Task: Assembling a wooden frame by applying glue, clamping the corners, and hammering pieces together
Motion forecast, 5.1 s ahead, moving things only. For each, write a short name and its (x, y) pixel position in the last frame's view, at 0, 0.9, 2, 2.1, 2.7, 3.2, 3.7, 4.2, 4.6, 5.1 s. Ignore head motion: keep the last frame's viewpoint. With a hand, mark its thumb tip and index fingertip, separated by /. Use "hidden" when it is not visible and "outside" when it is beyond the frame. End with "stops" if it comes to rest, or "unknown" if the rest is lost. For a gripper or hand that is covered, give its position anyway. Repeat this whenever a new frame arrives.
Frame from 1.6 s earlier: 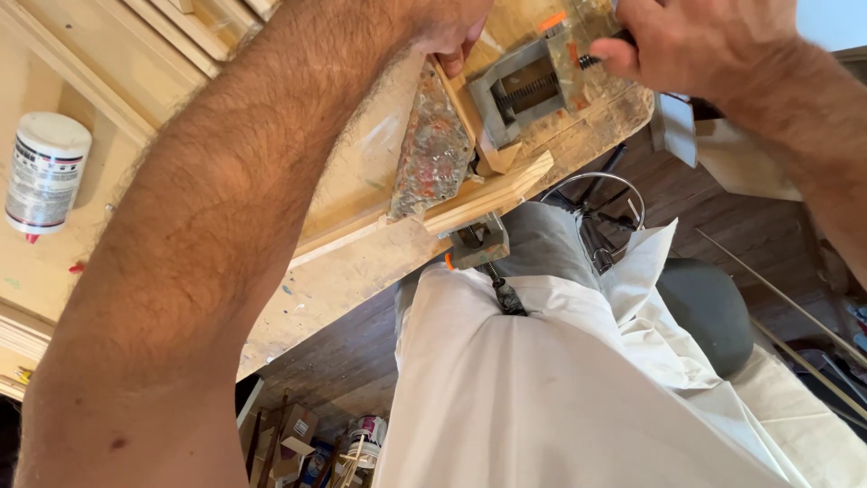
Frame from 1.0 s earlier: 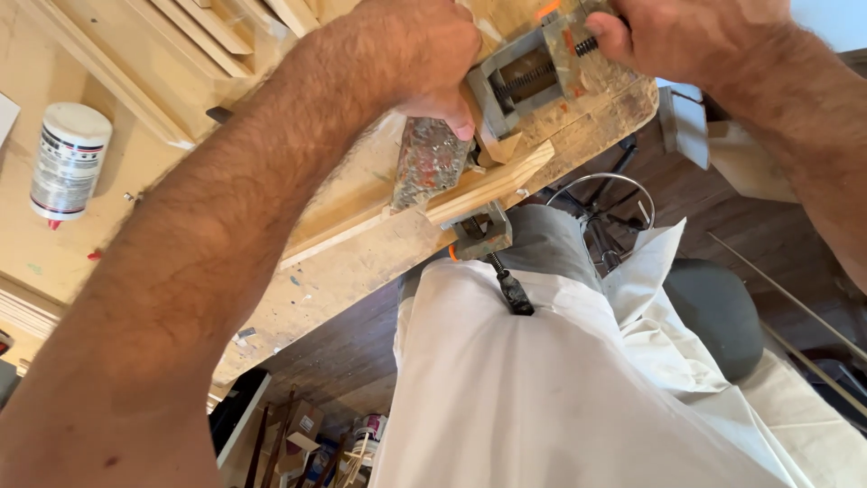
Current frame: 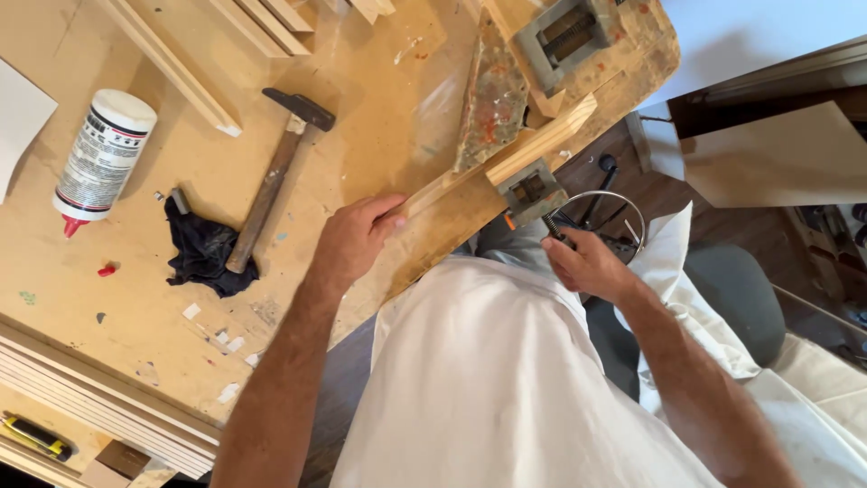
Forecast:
metal corner clamp: (512, 115) (504, 110) (504, 110) (504, 110) (490, 108) (509, 110) stops
small wooden spacer block: (542, 141) (516, 150) (499, 158) (500, 160) (490, 153) (490, 153) (495, 154) stops
left hand: (403, 217)/(407, 198) (419, 207)/(418, 190) (419, 207)/(417, 192) (419, 207)/(417, 192) (417, 204)/(411, 194) (420, 206)/(414, 195) (416, 204)/(414, 201) (418, 206)/(417, 204) (420, 204)/(420, 203) (419, 191)/(415, 168)
right hand: (544, 240)/(551, 258) (491, 185)/(540, 131) (532, 178)/(555, 142) (535, 182)/(559, 142) (550, 236)/(573, 231) (564, 218)/(575, 212) (572, 97)/(600, 77) (582, 122)/(570, 95) (610, 105)/(580, 95) (625, 153)/(628, 163)

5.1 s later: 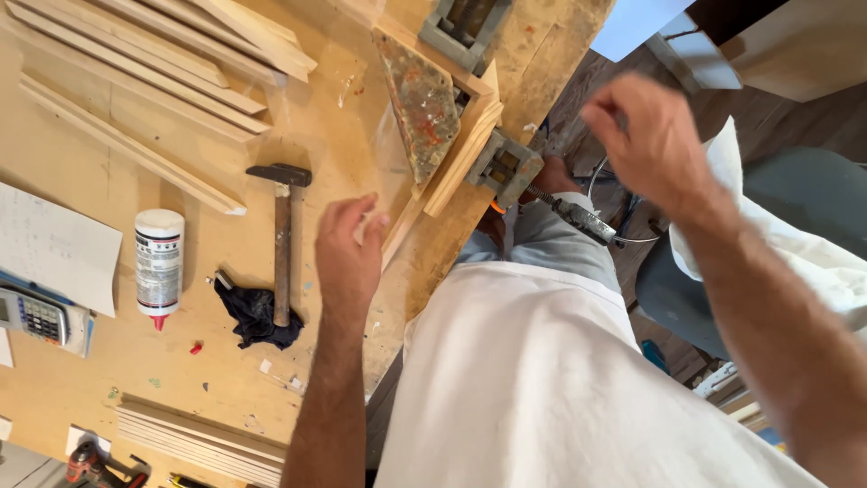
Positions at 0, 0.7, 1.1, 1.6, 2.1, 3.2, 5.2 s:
left hand: (391, 215)/(383, 195) (499, 107)/outside (496, 98)/outside (484, 99)/outside (487, 97)/outside (417, 243)/(433, 259) (511, 290)/(510, 274)
right hand: (583, 108)/(592, 117) (585, 197)/(583, 200) (548, 218)/(554, 215) (538, 217)/(566, 214) (541, 212)/(566, 233) (566, 92)/(584, 84) unknown

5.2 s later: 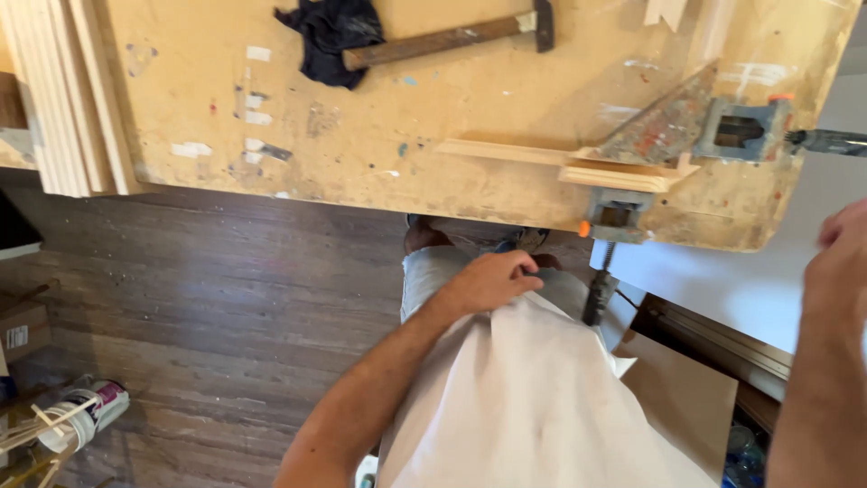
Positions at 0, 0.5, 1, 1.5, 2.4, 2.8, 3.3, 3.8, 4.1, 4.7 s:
hammer with wooden handle: (461, 37) (461, 37) (461, 37) (461, 37) (461, 37) (461, 37) (461, 37) (461, 37) (461, 37) (481, 64)
small gray strip of brad nails: outside outside (365, 62) (355, 155) (353, 162) (359, 171) (361, 177) (370, 173) (372, 147) (372, 147)
left hand: (542, 282)/(536, 273) (308, 137)/(307, 123) outside (337, 136)/(340, 120) (321, 144)/(321, 132) (328, 152)/(328, 140) (330, 161)/(328, 145) (333, 152)/(331, 137) (304, 111)/(297, 107) (322, 148)/(315, 149)

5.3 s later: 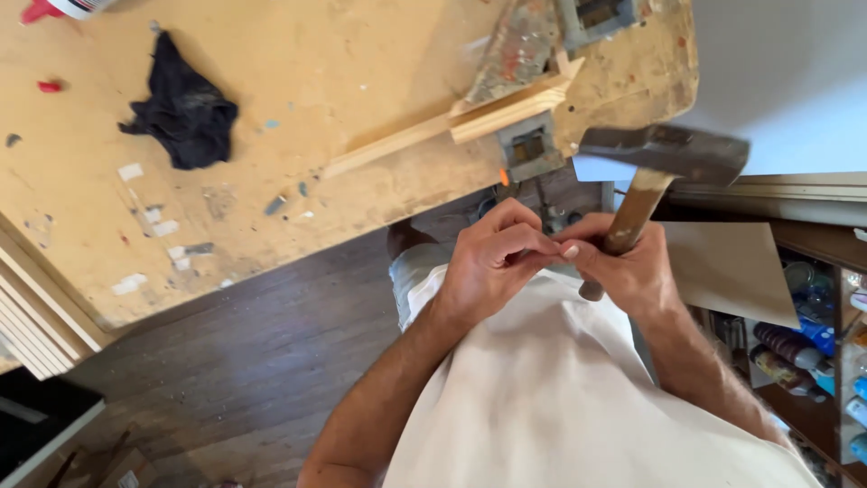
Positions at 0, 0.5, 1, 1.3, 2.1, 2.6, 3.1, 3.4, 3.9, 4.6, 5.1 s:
metal corner clamp: (528, 70) (528, 70) (518, 64) (551, 76) (583, 65) stops
hammer with wooden handle: (637, 206) (694, 165) outside (757, 36) (701, 181) (715, 166) (689, 199) (675, 204) (642, 164) (642, 159) (684, 180)
short mitered wooden strip: (427, 129) (427, 129) (408, 118) (427, 92) (442, 87) stops
long mitered wooden strip: (558, 47) (558, 47) (551, 28) (603, 23) (607, 32) stops
small wooden spacer block: (508, 115) (508, 115) (486, 114) (507, 119) (482, 107) stops
left hand: (560, 248)/(559, 247) (626, 221)/(636, 225) (539, 224)/(538, 227) (527, 227)/(528, 227) (634, 216)/(644, 217) (579, 129)/(580, 133) (570, 107)/(579, 120) (569, 105)/(578, 120) (572, 106)/(581, 117) (568, 103)/(580, 122) (558, 129)/(541, 56)
right hand: (561, 247)/(562, 242) (635, 198)/(635, 201) outside/(708, 2) (741, 66)/(742, 47) (639, 214)/(636, 224) (670, 187)/(651, 194) (670, 229)/(667, 245) (665, 237)/(683, 224) (646, 211)/(660, 170) (640, 206)/(657, 167) (674, 224)/(682, 199)

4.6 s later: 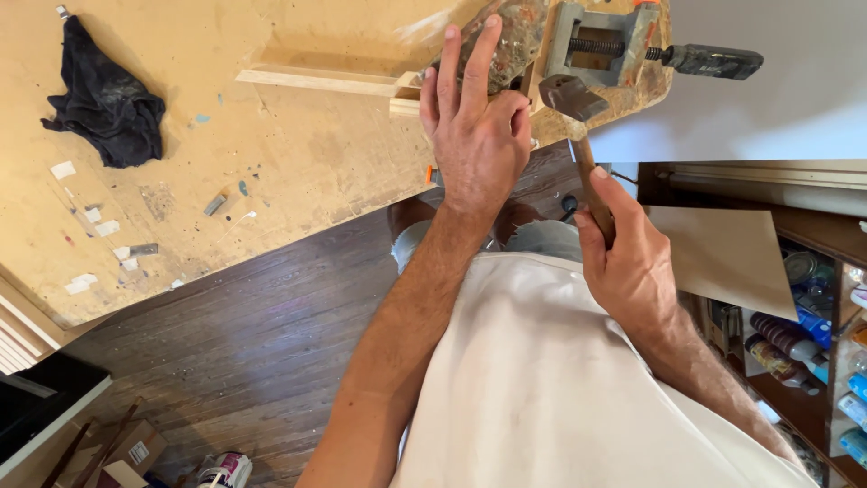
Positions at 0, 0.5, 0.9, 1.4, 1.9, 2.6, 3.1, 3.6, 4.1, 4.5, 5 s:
metal corner clamp: (511, 65) (511, 65) (547, 16) (552, 8) outside outside outside (546, 1) (508, 31) (450, 117) (449, 134)
hammer with wooden handle: (588, 165) (633, 188) (674, 188) (642, 202) (608, 143) (593, 134) (590, 130) (581, 146) (675, 163) outside outside
short mitered wooden strip: (363, 84) (363, 84) (395, 63) (358, 68) (335, 63) (335, 63) (335, 63) (337, 68) (338, 64) (306, 103) (317, 108)
long mitered wooden strip: (547, 30) (547, 30) outside (579, 0) outside outside outside outside outside outside outside
small wooden spacer block: (406, 107) (406, 107) (522, 67) (512, 68) (508, 63) (508, 63) (508, 63) (502, 70) (470, 87) (419, 168) (399, 160)
left hand: (508, 100)/(518, 124) (505, 127)/(473, 47) (541, 90)/outside (570, 12)/outside (569, 12)/outside (570, 7)/outside (569, 7)/outside (573, 10)/outside (519, 51)/outside (440, 129)/(450, 30) (335, 263)/(335, 277)
right hand: (584, 219)/(600, 177) (622, 240)/(634, 210) (625, 259)/(630, 247) (615, 284)/(622, 264) (601, 251)/(638, 200) (595, 233)/(625, 182) (587, 231)/(614, 180) (579, 233)/(607, 188) (590, 266)/(630, 242) outside outside/(594, 27)

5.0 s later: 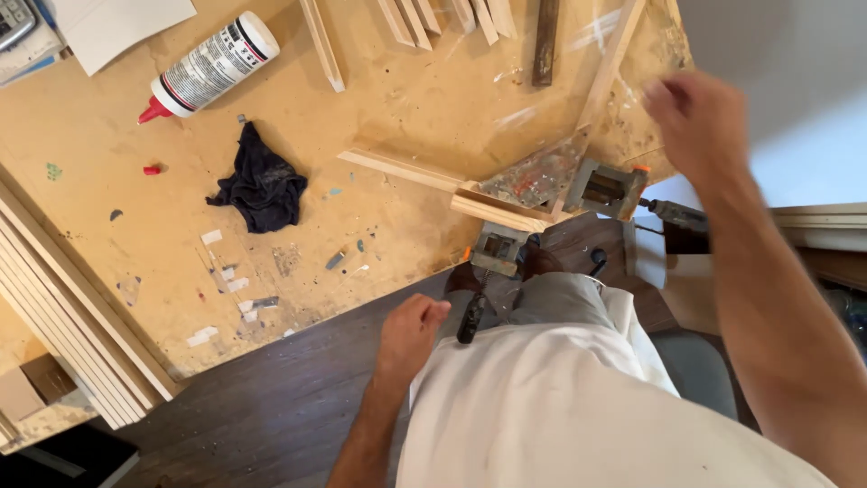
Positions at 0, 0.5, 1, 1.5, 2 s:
metal corner clamp: (539, 192) (536, 205) (526, 180) (508, 172) (509, 165)
short mitered wooden strip: (433, 178) (430, 169) (418, 167) (399, 156) (401, 141)
long mitered wooden strip: (607, 68) (658, 76) (601, 80) (586, 84) (596, 77)
small wooden spacer block: (499, 214) (487, 217) (482, 202) (467, 194) (468, 185)
left hand: (447, 302)/(444, 315) (464, 304)/(451, 291) (484, 315)/(470, 286) (411, 304)/(427, 298) (402, 300)/(434, 309)
right hand: (649, 86)/(656, 111) (634, 272)/(648, 270) (636, 230)/(652, 207) (657, 211)/(651, 221) (658, 207)/(651, 229)

